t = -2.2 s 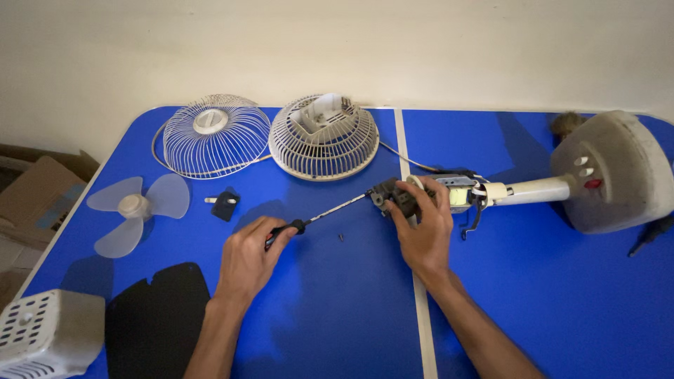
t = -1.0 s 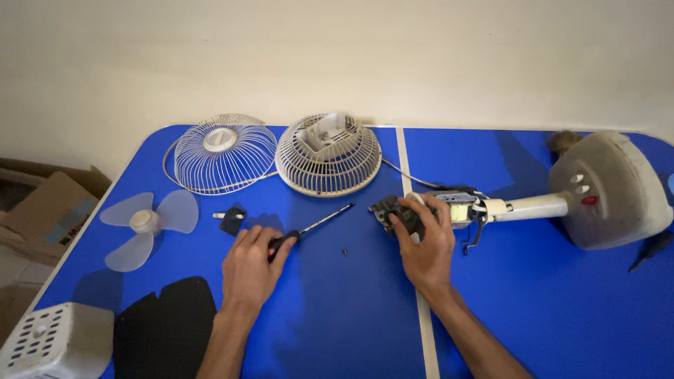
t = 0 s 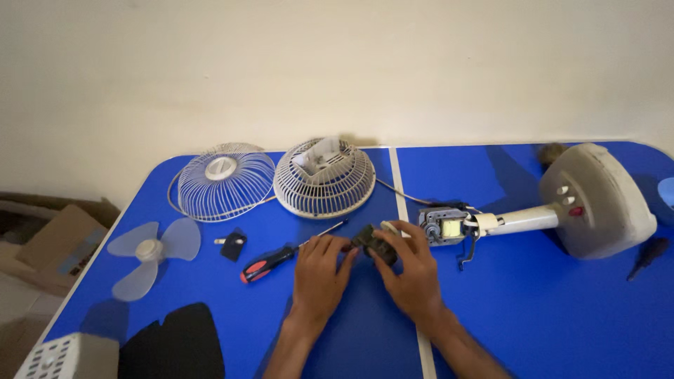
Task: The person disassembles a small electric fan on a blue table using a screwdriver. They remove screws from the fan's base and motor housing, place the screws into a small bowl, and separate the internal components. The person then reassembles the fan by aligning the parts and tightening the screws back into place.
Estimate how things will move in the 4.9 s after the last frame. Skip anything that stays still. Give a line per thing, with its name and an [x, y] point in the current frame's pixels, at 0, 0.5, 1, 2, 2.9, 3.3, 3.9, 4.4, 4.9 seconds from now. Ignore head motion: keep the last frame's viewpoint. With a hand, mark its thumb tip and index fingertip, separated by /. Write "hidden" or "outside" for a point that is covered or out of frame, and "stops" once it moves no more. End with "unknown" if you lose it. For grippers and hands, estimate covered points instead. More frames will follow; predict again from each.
black gearbox housing with white gear: [377, 243] [377, 247] [378, 247] [375, 260] stops
left hand: [355, 251]/[347, 247] [353, 254]/[346, 257] [350, 254]/[346, 258] [316, 249]/[314, 238] [311, 249]/[307, 242] [348, 266]/[342, 252] [444, 296]/[454, 279] [424, 271]/[415, 242] [511, 308]/[511, 288]
right hand: [373, 253]/[380, 229] [371, 253]/[377, 234] [372, 252]/[377, 233] [364, 265]/[369, 239] [340, 281]/[346, 269] [399, 254]/[390, 248] [487, 238]/[419, 234] [528, 270]/[476, 275] outside/[662, 330]

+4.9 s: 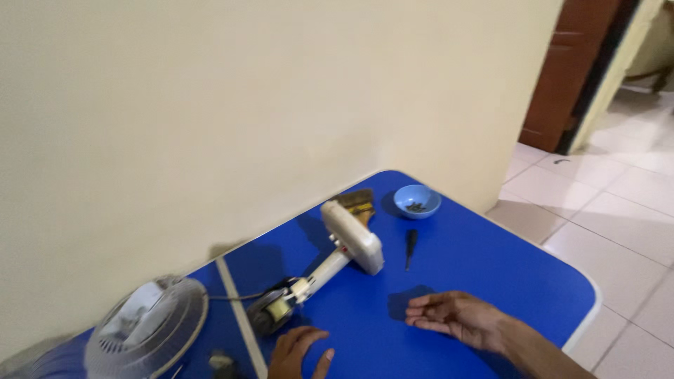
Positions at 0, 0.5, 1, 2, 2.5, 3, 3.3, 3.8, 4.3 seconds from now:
left hand: [329, 353]/[322, 335] [379, 291]/[375, 281] [376, 311]/[369, 300] [371, 313]/[364, 300] [373, 299]/[366, 292] [355, 285]/[352, 276] [323, 321]/[321, 309] outside outside
right hand: [431, 315]/[413, 306] [463, 220]/[456, 229] [440, 198]/[438, 202] [422, 191]/[422, 184] [424, 185]/[425, 188] [401, 207]/[398, 209] [361, 244]/[364, 240] [251, 345]/[253, 336] outside/[195, 373]

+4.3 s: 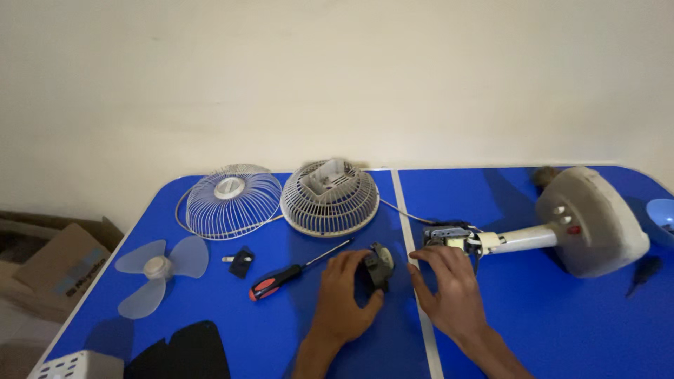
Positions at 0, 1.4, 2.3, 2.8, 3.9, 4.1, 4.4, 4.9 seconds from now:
black gearbox housing with white gear: [378, 266] [390, 280] [404, 270] [409, 262] [292, 240] [282, 241] [282, 246] [282, 248]
small metal bearing bracket: hidden [378, 246] [378, 246] hidden [205, 285] [203, 289] stops
left hand: [378, 293]/[367, 252] [391, 294]/[373, 254] [358, 251]/[364, 240] [388, 265]/[383, 253] [195, 291]/[182, 283] [194, 296]/[175, 279] [183, 302]/[159, 276] [237, 300]/[230, 269]
right hand: [413, 269]/[416, 254] [398, 294]/[396, 253] [416, 272]/[421, 261] [422, 265]/[430, 255] [292, 241]/[284, 225] [280, 237]/[271, 226] [290, 247]/[283, 223] [393, 291]/[391, 269]

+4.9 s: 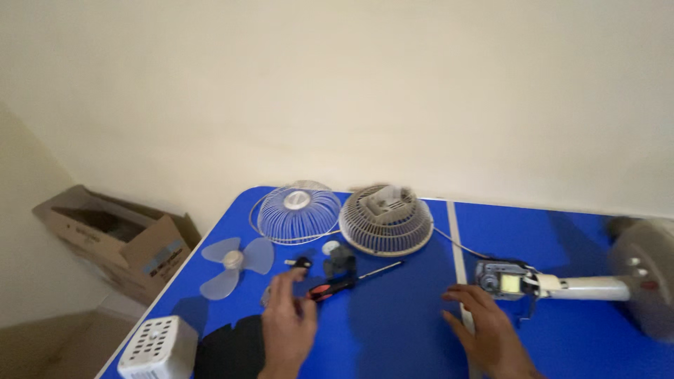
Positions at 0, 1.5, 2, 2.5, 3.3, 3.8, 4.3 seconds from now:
white fan stand with motor: [613, 287] [622, 258] [590, 242] [574, 228] stops
metal motor rotor with shaft: hidden [497, 278] [495, 290] stops
left hand: [304, 300]/[301, 272] [489, 302]/[475, 263] [475, 292]/[485, 278] [482, 290]/[488, 283] [487, 306]/[493, 284] [490, 305]/[494, 277] [482, 300]/[492, 278]
right hand: [447, 317]/[446, 295] [507, 308]/[540, 263] [507, 320]/[528, 269] [523, 311]/[548, 285] [522, 319]/[533, 324] [513, 315]/[525, 314] [502, 323]/[520, 282]

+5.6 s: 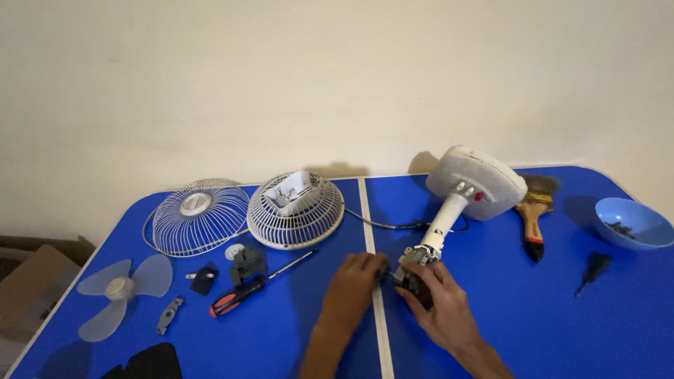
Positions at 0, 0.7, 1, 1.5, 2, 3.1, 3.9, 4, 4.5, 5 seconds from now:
white fan stand with motor: [454, 206] [451, 206] [454, 204] [454, 204] [455, 206] [435, 217] [428, 269] [427, 270] [440, 257] [438, 258]
metal motor rotor with shaft: [385, 273] [295, 308] [212, 353] [198, 356] [203, 348] hidden hidden hidden hidden hidden
left hand: [372, 277]/[380, 257] [292, 321]/[291, 297] [214, 366]/[210, 336] [202, 370]/[196, 330] [302, 328]/[285, 288] [424, 285]/[405, 235] [468, 201]/[438, 169] [471, 197]/[437, 167] [480, 182]/[447, 152] [477, 171]/[451, 144]
right hand: [401, 290]/[408, 263] [401, 294]/[407, 263] [396, 294]/[399, 261] [397, 297]/[399, 264] [406, 294]/[411, 269] [423, 267]/[430, 246] [477, 167]/[466, 196] [476, 166]/[462, 194] [516, 152]/[489, 171] [503, 162]/[497, 158]

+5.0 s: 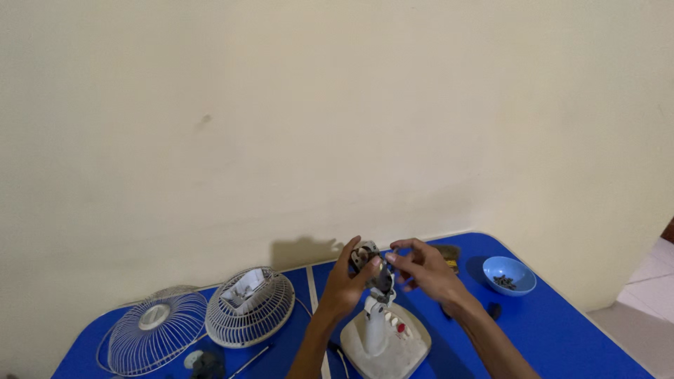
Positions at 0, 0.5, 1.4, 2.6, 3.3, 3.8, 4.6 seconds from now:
red and black screwdriver: [242, 367] [242, 367] [242, 367] [276, 338] [472, 221] [432, 228] [414, 231]
white fan stand with motor: [378, 328] [376, 336] [385, 327] [385, 327] [385, 327] [394, 329] [390, 333]
left hand: [375, 263]/[360, 241] [362, 273]/[339, 254] outside outside [380, 322]/[350, 279] [396, 301]/[372, 270] [393, 302]/[373, 278]
right hand: [389, 256]/[391, 250] [412, 254]/[410, 252] outside [227, 353]/[238, 328] [464, 210]/[465, 197] [425, 207]/[427, 198] [396, 211]/[414, 190]

